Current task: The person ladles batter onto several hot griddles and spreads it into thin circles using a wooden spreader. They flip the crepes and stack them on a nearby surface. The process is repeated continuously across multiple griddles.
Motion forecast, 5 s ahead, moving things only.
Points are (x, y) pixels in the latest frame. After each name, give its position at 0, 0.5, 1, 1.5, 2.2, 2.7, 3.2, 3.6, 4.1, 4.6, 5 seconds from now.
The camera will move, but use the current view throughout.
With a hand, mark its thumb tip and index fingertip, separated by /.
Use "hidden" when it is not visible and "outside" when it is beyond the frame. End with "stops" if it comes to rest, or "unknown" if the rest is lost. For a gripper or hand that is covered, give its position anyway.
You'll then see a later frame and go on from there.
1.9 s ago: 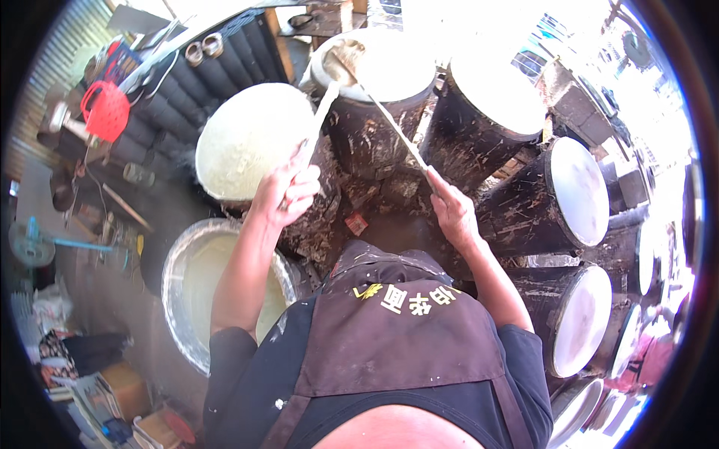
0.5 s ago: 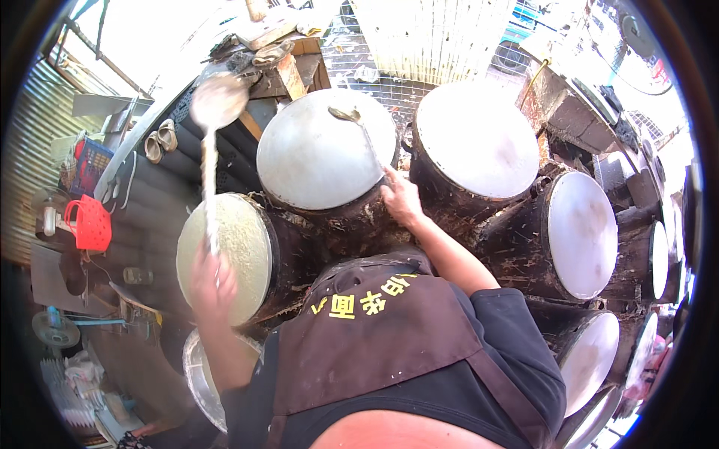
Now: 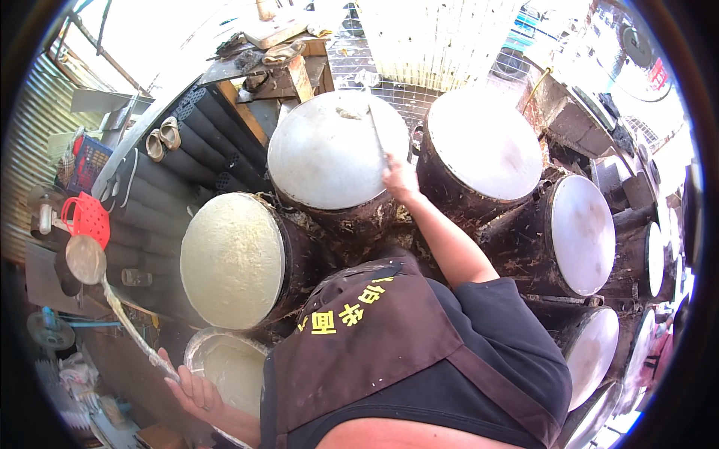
long-handled metal ladle: (121, 314) (102, 335) (107, 350) (116, 365) (128, 383) (144, 389) (162, 384) (174, 377) (160, 369) (158, 339) (146, 321)
flat wooden spreader stick: (377, 137) (356, 135) (333, 134) (336, 130) (311, 144) (319, 145) (329, 132) (323, 135) (325, 160) (366, 160) (328, 168)
left hand: (165, 378)/(161, 350) (160, 389)/(150, 360) (183, 406)/(167, 376) (209, 421)/(188, 392) (222, 437)/(203, 409) (233, 441)/(214, 413) (251, 431)/(240, 402) (257, 421)/(239, 389) (253, 430)/(236, 397) (244, 414)/(231, 378) (209, 401)/(204, 367)
right hand: (386, 171)/(387, 154) (368, 163)/(364, 148) (361, 157)/(348, 143) (371, 145)/(353, 133) (362, 154)/(342, 151) (374, 141)/(355, 139) (388, 122)/(369, 118) (387, 119)/(367, 119) (387, 130)/(372, 131) (424, 133)/(413, 133) (376, 222)/(366, 199)

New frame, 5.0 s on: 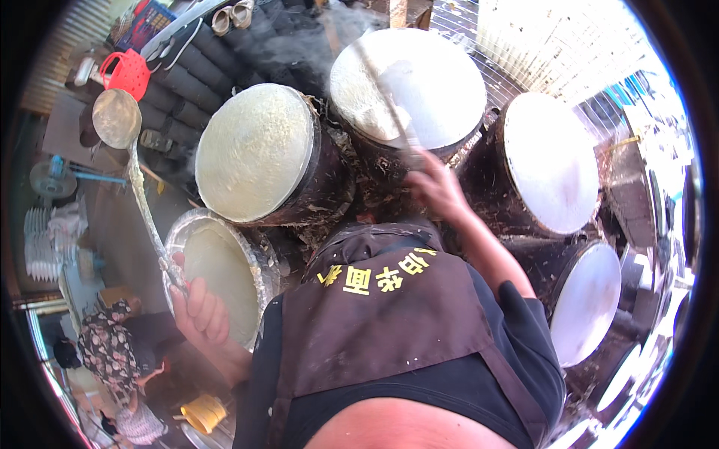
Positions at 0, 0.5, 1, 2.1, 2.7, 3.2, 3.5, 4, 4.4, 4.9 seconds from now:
long-handled metal ladle: (138, 189) (177, 155) (208, 161) (264, 121) (294, 106) (312, 110) (307, 124) (309, 141) (304, 164) (339, 190)
flat wooden spreader stick: (388, 101) (398, 150) (396, 151) (451, 120) (475, 124) (444, 106) (456, 111) (424, 111) (407, 102) (414, 87)
left hand: (169, 287)/(178, 251) (178, 253)/(195, 221) (203, 263)/(225, 231) (235, 261)/(263, 216) (255, 242)/(280, 206) (260, 241)/(293, 206) (257, 252)/(288, 217) (259, 264)/(294, 231) (265, 276)/(294, 246) (310, 259)/(329, 240)
right hand: (412, 176)/(412, 149) (411, 211)/(414, 191) (416, 204)/(416, 185) (478, 172)/(476, 156) (474, 175)/(480, 155) (453, 147)/(450, 127) (463, 153)/(461, 132) (439, 157)/(435, 135) (434, 154)/(426, 133) (456, 132)/(441, 111)

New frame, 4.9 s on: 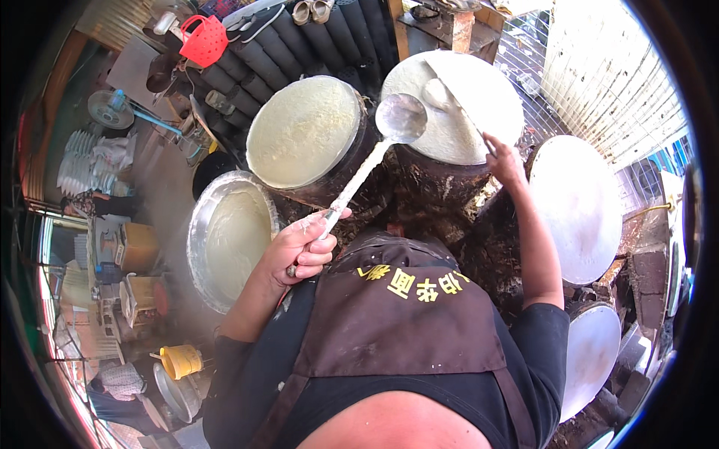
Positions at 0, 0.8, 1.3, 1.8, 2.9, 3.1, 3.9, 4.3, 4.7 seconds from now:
long-handled metal ladle: (364, 171) (420, 126) (282, 103) (170, 217) (195, 254) (193, 254) (222, 242) (262, 268) (256, 254)
flat wooden spreader stick: (461, 108) (441, 159) (439, 160) (422, 151) (317, 126) (286, 173) (302, 182) (286, 210) (294, 221)
left hand: (321, 220)/(344, 212) (434, 168)/(431, 164) (241, 173)/(279, 155) (173, 260)/(185, 242) (198, 284)/(206, 272) (197, 283)/(204, 273) (232, 277)/(232, 266) (262, 296)/(257, 282) (251, 290)/(247, 273)
right hand: (491, 158)/(482, 136) (435, 222)/(445, 202) (449, 234)/(451, 206) (446, 224)/(441, 196) (352, 168)/(341, 148) (333, 216)/(312, 200) (338, 251)/(328, 226) (333, 267)/(319, 245) (339, 278)/(326, 252)

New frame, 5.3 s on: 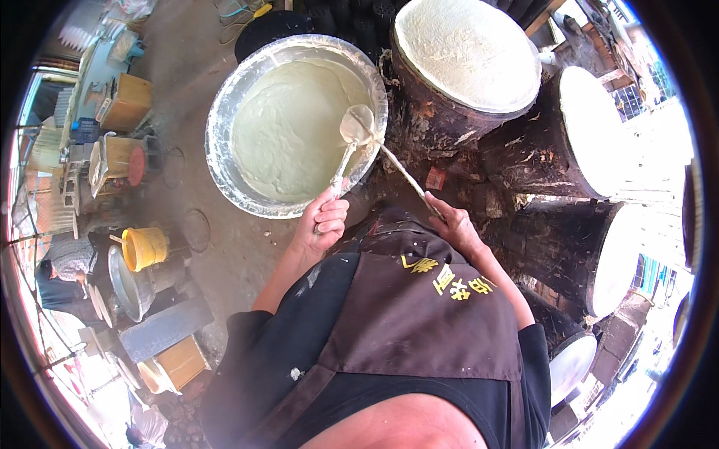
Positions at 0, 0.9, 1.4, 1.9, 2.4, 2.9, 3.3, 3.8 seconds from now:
long-handled metal ladle: (345, 161) (319, 63) (534, 150) (631, 296) (633, 274) (650, 215) (644, 174) (658, 133)
flat wooden spreader stick: (402, 168) (486, 89) (542, 205) (604, 328) (599, 314) (596, 313) (604, 301) (618, 280)
left hand: (330, 188)/(344, 182) (297, 165)/(301, 126) (485, 171)/(498, 151) (618, 290)/(613, 291) (626, 252)/(628, 247) (630, 201)/(629, 196) (622, 161)/(620, 166) (627, 132)/(628, 139)
right hand: (433, 220)/(428, 194) (488, 196)/(494, 164) (508, 280)/(527, 263) (559, 354)/(574, 351) (561, 325)/(572, 326) (573, 309)/(581, 317) (584, 298)/(591, 302) (594, 283)/(604, 283)

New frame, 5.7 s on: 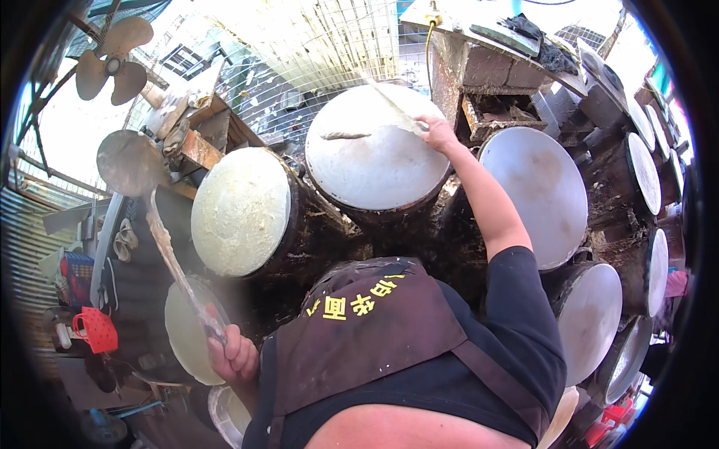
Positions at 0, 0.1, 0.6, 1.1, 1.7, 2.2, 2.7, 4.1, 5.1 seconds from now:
long-handled metal ladle: (166, 247) (166, 253) (169, 267) (167, 257) (184, 236) (168, 222) (169, 232) (228, 185) (285, 162)
flat wooden spreader stick: (393, 104) (357, 133) (377, 144) (389, 137) (395, 157) (330, 193) (396, 232) (412, 168) (411, 134)
left hand: (205, 341)/(209, 306) (207, 343)/(210, 308) (213, 354)/(215, 319) (216, 354)/(216, 313) (228, 345)/(233, 304) (193, 324)/(203, 287) (184, 323)/(198, 292) (217, 313)/(241, 275) (248, 289)/(275, 253)
right hand: (416, 138)/(405, 124) (404, 156)/(385, 143) (425, 150)/(411, 146) (442, 140)/(425, 132) (446, 152)/(435, 151) (363, 245)/(358, 219) (402, 266)/(404, 247) (436, 202)/(434, 185) (420, 158)/(417, 144)

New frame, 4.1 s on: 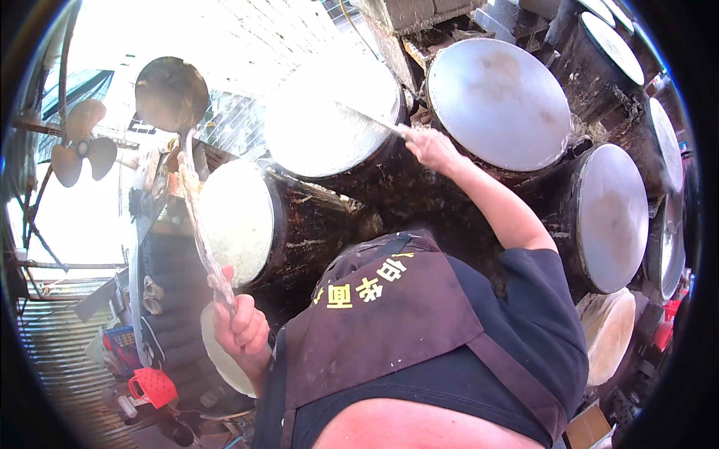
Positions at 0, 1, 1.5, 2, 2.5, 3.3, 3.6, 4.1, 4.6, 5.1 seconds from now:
long-handled metal ladle: (191, 189) (231, 152) (228, 159) (258, 190) (284, 161) (284, 213) (232, 255) (232, 321) (246, 349) (257, 419)
flat wooden spreader stick: (373, 120) (362, 90) (366, 102) (368, 93) (393, 104) (347, 141) (374, 128) (278, 238) (327, 230) (302, 314)
left hand: (213, 303)/(226, 263) (229, 271)/(248, 233) (229, 268)/(248, 231) (262, 275)/(275, 248) (292, 193)/(295, 187) (272, 269)/(283, 249) (248, 328)/(249, 303) (247, 367)/(253, 379) (264, 380)/(259, 363) outside/(296, 445)
right hand: (408, 143)/(401, 128) (379, 108)/(372, 97) (388, 118)/(375, 103) (394, 104)/(384, 90) (432, 138)/(420, 115) (398, 164)/(376, 148) (417, 174)/(402, 150) (348, 251)/(322, 247) (381, 263)/(361, 244) (372, 307)/(346, 301)

